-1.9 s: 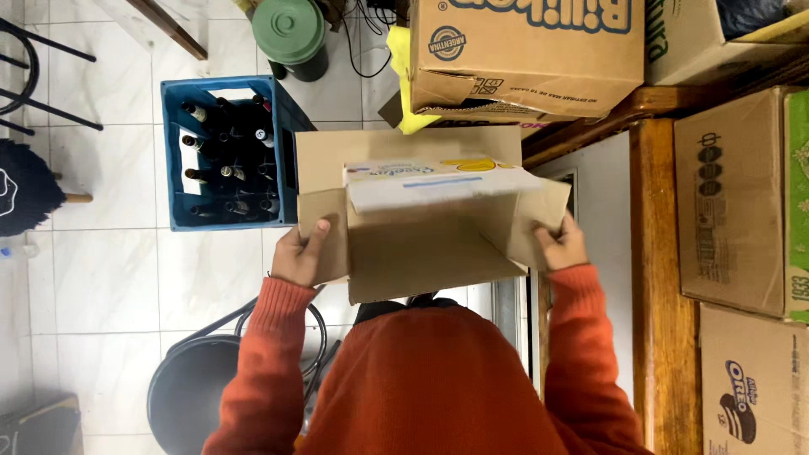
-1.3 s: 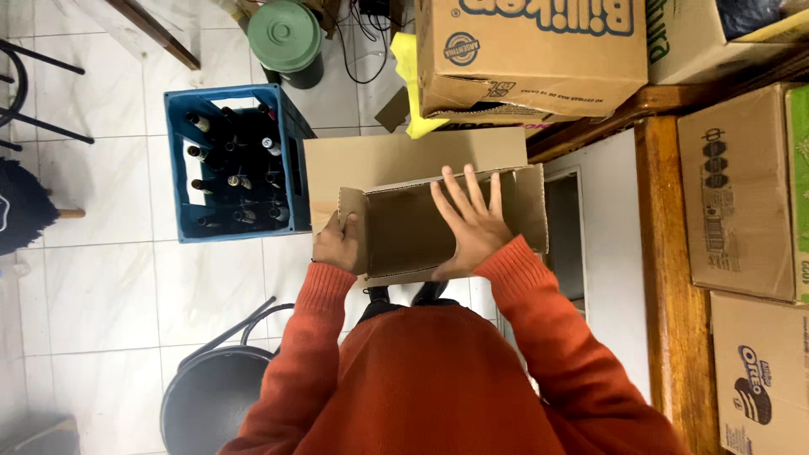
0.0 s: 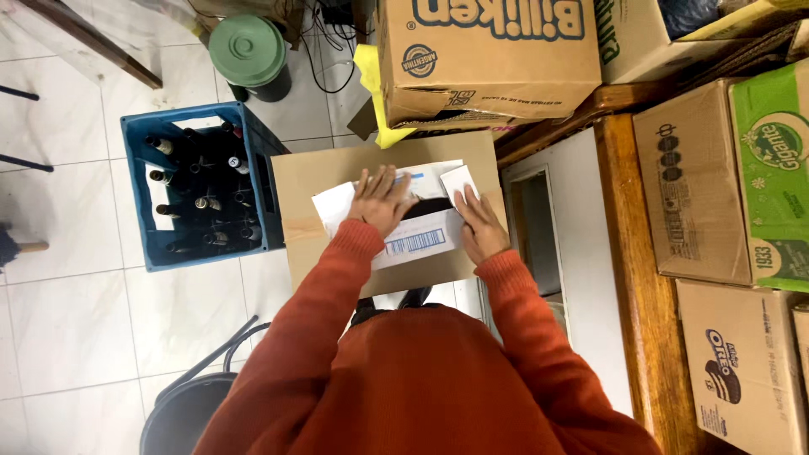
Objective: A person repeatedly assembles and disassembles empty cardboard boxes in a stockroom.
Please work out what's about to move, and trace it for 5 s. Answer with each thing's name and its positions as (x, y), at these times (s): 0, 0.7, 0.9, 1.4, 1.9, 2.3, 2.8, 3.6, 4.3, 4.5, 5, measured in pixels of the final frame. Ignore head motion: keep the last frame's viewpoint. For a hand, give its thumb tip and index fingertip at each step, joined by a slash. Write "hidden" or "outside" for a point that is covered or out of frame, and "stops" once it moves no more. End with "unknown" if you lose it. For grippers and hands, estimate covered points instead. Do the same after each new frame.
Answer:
left hand: (420, 200)/(412, 174) (404, 165)/(394, 166) (418, 208)/(409, 194) (361, 245)/(383, 222) (362, 217)/(347, 207) (370, 201)/(368, 170) (368, 239)/(330, 216) (377, 267)/(335, 224) (351, 242)/(338, 232) (336, 240)/(327, 238) (398, 253)/(376, 231)
right hand: (469, 225)/(455, 194) (470, 245)/(449, 228) (444, 238)/(442, 213) (391, 249)/(388, 228) (397, 272)/(413, 263) (400, 258)/(395, 229) (462, 207)/(476, 201) (496, 220)/(496, 226) (405, 256)/(421, 192) (410, 253)/(415, 220) (427, 239)/(426, 219)

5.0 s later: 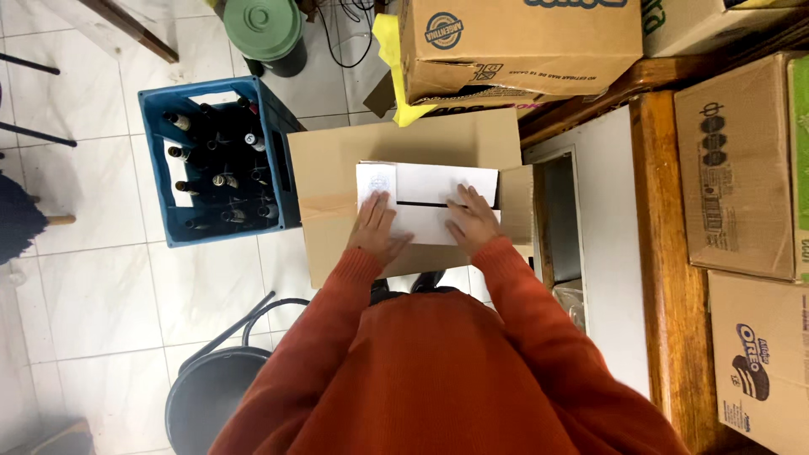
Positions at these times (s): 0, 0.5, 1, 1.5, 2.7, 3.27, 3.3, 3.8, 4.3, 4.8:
white Escolar cardboard box: (427, 205) (428, 203) (426, 197) (427, 197) (434, 206) (435, 206) (435, 206) (434, 207) (446, 203) (509, 232)
left hand: (416, 235)/(394, 212) (442, 213)/(433, 170) (439, 168)/(425, 154) (438, 158)/(425, 154) (399, 220)/(394, 199) (405, 199)/(418, 170) (403, 191)/(414, 168) (403, 212)/(362, 189) (379, 177)/(391, 173) (442, 217)/(437, 176)
right hand: (446, 220)/(446, 200) (475, 221)/(486, 189) (484, 226)/(480, 209) (478, 236)/(474, 219) (406, 227)/(415, 216) (420, 234)/(414, 207) (419, 235)/(415, 207) (481, 204)/(491, 197) (534, 213)/(518, 211) (580, 298)/(583, 283)

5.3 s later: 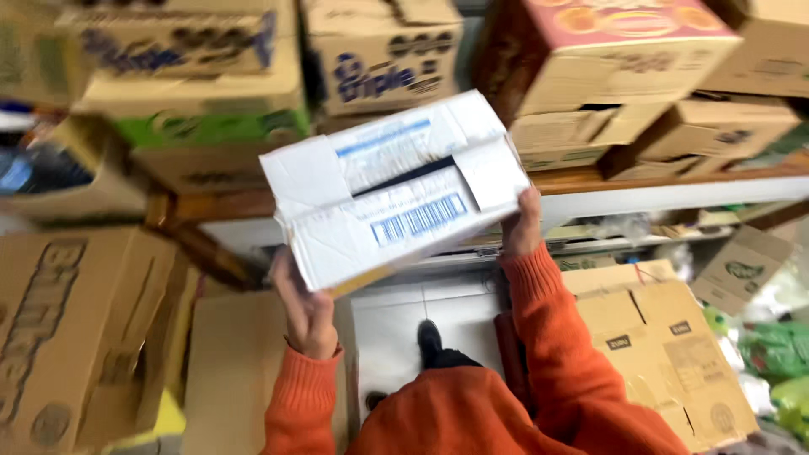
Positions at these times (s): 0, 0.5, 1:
white Escolar cardboard box: (396, 192) outside outside
left hand: (323, 301)/(291, 243) (481, 31)/outside outside
right hand: (525, 187)/(512, 158) outside outside

